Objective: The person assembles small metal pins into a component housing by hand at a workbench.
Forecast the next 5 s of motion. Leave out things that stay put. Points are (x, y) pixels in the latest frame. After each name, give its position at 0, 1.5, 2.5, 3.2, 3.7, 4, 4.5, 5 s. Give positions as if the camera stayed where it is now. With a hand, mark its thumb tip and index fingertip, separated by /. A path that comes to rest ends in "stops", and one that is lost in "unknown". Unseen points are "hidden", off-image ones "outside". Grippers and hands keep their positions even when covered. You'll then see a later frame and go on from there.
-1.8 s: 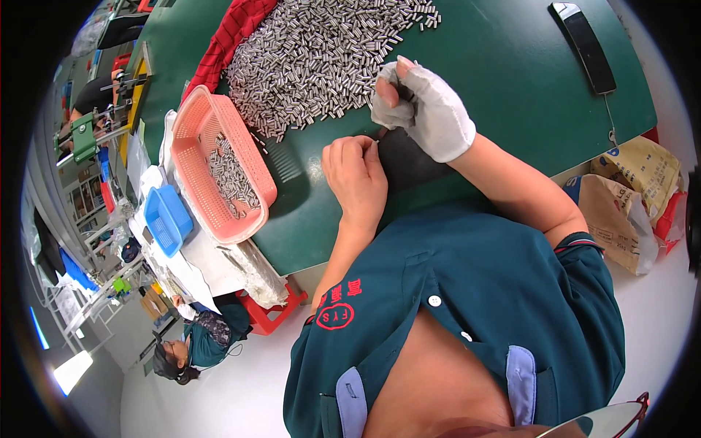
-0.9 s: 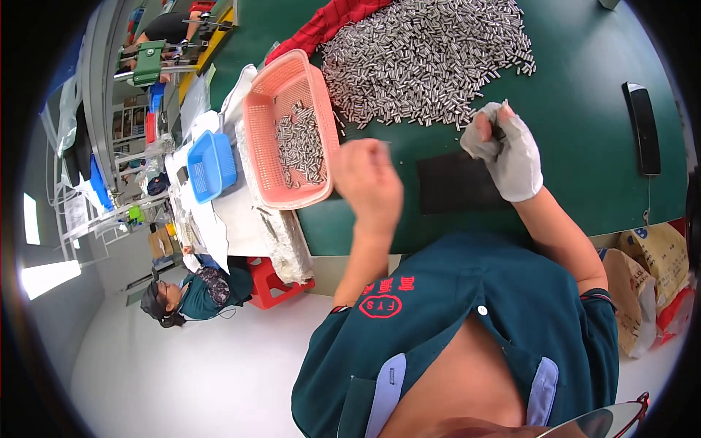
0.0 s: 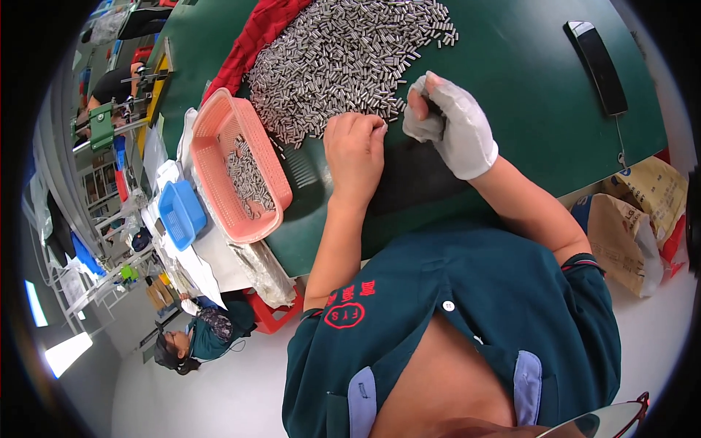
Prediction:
small cylindrical metal pin: (386, 125) (397, 152) (398, 153) (396, 151) (368, 161) (375, 163) (378, 161) (380, 158)
left hand: (383, 128)/(379, 123) (393, 154)/(391, 154) (394, 157)/(391, 156) (391, 154)/(389, 153) (363, 160)/(360, 159) (371, 163)/(365, 164) (372, 161)/(365, 163) (376, 158)/(372, 160)
right hand: (429, 71)/(425, 111) (439, 67)/(430, 107) (427, 71)/(422, 109) (424, 89)/(421, 126) (384, 160)/(381, 159) (381, 167)/(378, 164) (384, 164)/(378, 160) (410, 110)/(407, 129)

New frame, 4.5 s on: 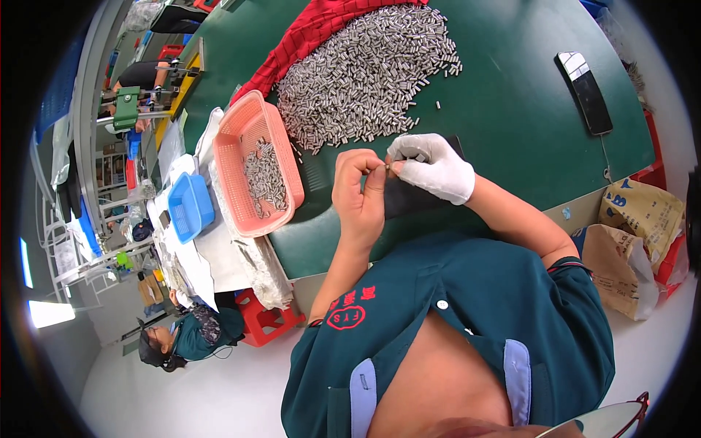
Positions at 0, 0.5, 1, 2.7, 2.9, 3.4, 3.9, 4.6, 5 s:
left hand: (383, 165)/(377, 166) (386, 166)/(382, 167) (393, 170)/(391, 170) stops
right hand: (393, 169)/(388, 166) (419, 123)/(415, 140) (433, 97)/(426, 126) (426, 100)/(420, 128) (421, 101)/(418, 129) (412, 110)/(411, 137) (419, 104)/(418, 131) (408, 114)/(406, 143) (404, 127)/(402, 154)

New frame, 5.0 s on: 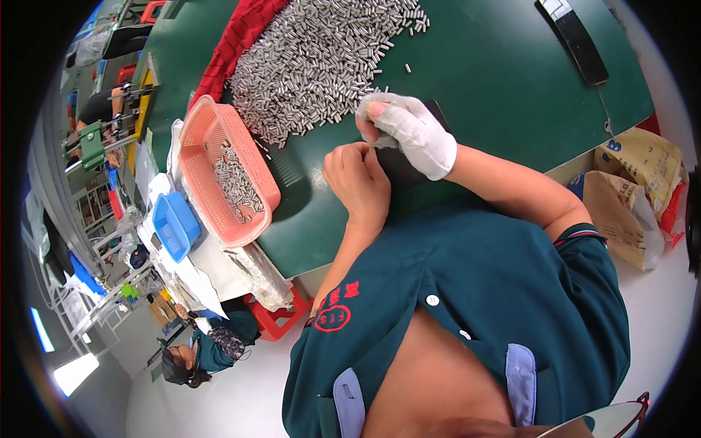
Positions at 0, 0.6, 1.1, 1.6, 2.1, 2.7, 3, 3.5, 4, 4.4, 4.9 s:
thin flat metal scraping tool: hidden hidden hidden hidden (360, 216) (277, 198) (327, 167) (394, 135) (397, 128) (399, 131) (402, 134)
small cylindrical metal pin: (364, 155) (340, 168) (353, 170) (363, 157) (370, 158) (221, 189) hidden hidden hidden hidden hidden
small cylindrical metal pin: hidden hidden hidden hidden hidden hidden hidden hidden (380, 112) (373, 128) hidden
left hand: (370, 152)/(368, 153) (337, 168)/(332, 167) (346, 171)/(343, 173) (340, 181)/(338, 178) (322, 192)/(321, 188) (333, 206)/(328, 206) (335, 197)/(330, 198) (368, 130)/(363, 125) (377, 114)/(372, 111) (371, 128)/(368, 128) (384, 146)/(382, 139)
right hand: (369, 104)/(372, 134) (357, 162)/(352, 160) (359, 170)/(356, 167) (360, 159)/(360, 162) (378, 150)/(371, 172) (217, 190)/(227, 187) (287, 111)/(296, 130) (402, 73)/(402, 105) (405, 66)/(406, 95) (399, 68)/(403, 97) (394, 77)/(398, 101)

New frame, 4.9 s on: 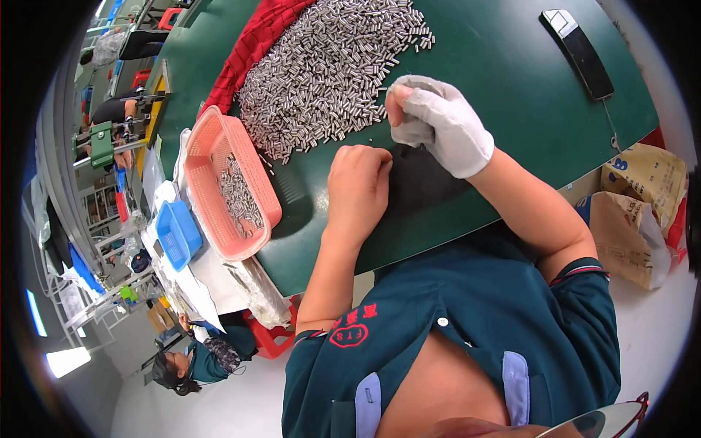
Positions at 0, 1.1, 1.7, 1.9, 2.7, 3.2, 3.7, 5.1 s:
thin flat metal scraping tool: (403, 151) (400, 141) (400, 141) (400, 142) (396, 155) hidden hidden (384, 156)
small cylindrical metal pin: hidden (393, 163) (392, 163) (392, 163) (393, 164) (359, 162) (362, 167) (378, 167)
left hand: (387, 165)/(385, 158) (387, 168)/(385, 166) (387, 169)/(386, 167) (387, 170)/(385, 168) (390, 169)/(386, 164) (358, 163)/(353, 164) (357, 168)/(350, 169) (372, 169)/(370, 170)
right hand: (395, 92)/(399, 116) (422, 56)/(409, 107) (408, 65)/(402, 104) (410, 60)/(402, 110) (395, 88)/(399, 131) (386, 103)/(398, 128) (369, 168)/(371, 169) (389, 84)/(388, 119)

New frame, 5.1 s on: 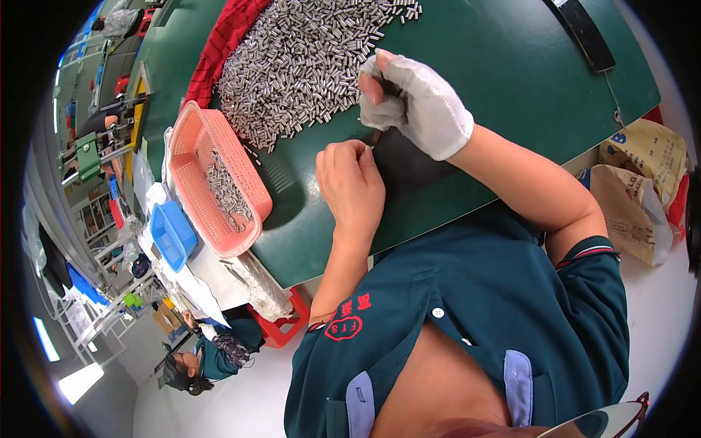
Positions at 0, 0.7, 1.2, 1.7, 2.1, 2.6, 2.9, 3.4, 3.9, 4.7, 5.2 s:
small cylindrical metal pin: (370, 147) (370, 149) (370, 149) (370, 149) (370, 149) (368, 148) (367, 148) (350, 148) (313, 161) hidden hidden
right hand: (375, 57)/(377, 95) (374, 57)/(377, 102) (370, 59)/(372, 100) (367, 63)/(373, 104) (364, 69)/(370, 112) (356, 88)/(362, 126) (363, 78)/(370, 115) (374, 58)/(377, 94) (386, 62)/(389, 99) (406, 37)/(405, 82) (432, 45)/(435, 87)

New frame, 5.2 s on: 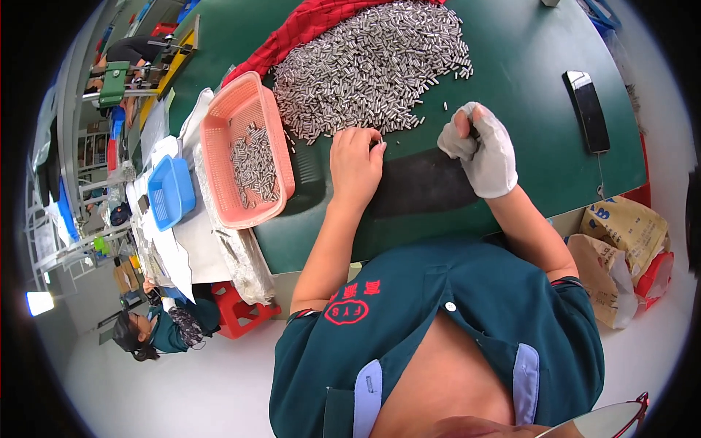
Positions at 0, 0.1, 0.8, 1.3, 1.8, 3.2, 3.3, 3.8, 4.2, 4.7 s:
small cylindrical metal pin: (381, 141) (388, 146) (390, 151) (397, 161) (411, 165) hidden hidden (412, 167) (398, 161) (392, 166)
left hand: (380, 144)/(374, 136) (386, 152)/(381, 142) (384, 153)/(381, 151) (398, 161)/(392, 161) (408, 168)/(405, 167) unknown
right hand: (479, 105)/(469, 135) (481, 105)/(471, 135) (471, 127)/(458, 154) (470, 120)/(456, 152) (487, 103)/(463, 140) (465, 94)/(445, 133) (463, 95)/(445, 134) (450, 114)/(439, 147) (443, 121)/(436, 140) (400, 169)/(395, 169)

